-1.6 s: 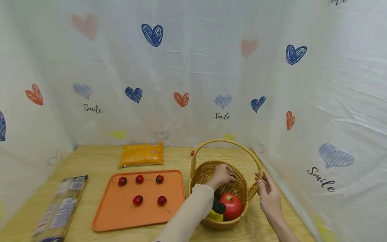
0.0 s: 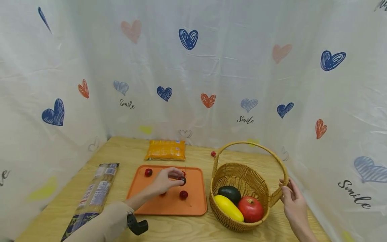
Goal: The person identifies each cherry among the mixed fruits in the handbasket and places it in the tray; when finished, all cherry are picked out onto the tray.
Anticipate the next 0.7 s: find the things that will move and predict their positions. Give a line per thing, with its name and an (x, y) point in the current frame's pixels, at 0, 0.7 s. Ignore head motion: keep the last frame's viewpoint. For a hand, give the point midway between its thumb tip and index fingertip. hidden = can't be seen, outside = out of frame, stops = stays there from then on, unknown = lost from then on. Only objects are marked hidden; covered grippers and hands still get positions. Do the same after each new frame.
dark red cherry: (182, 181) (145, 186)
left hand: (182, 180) (144, 187)

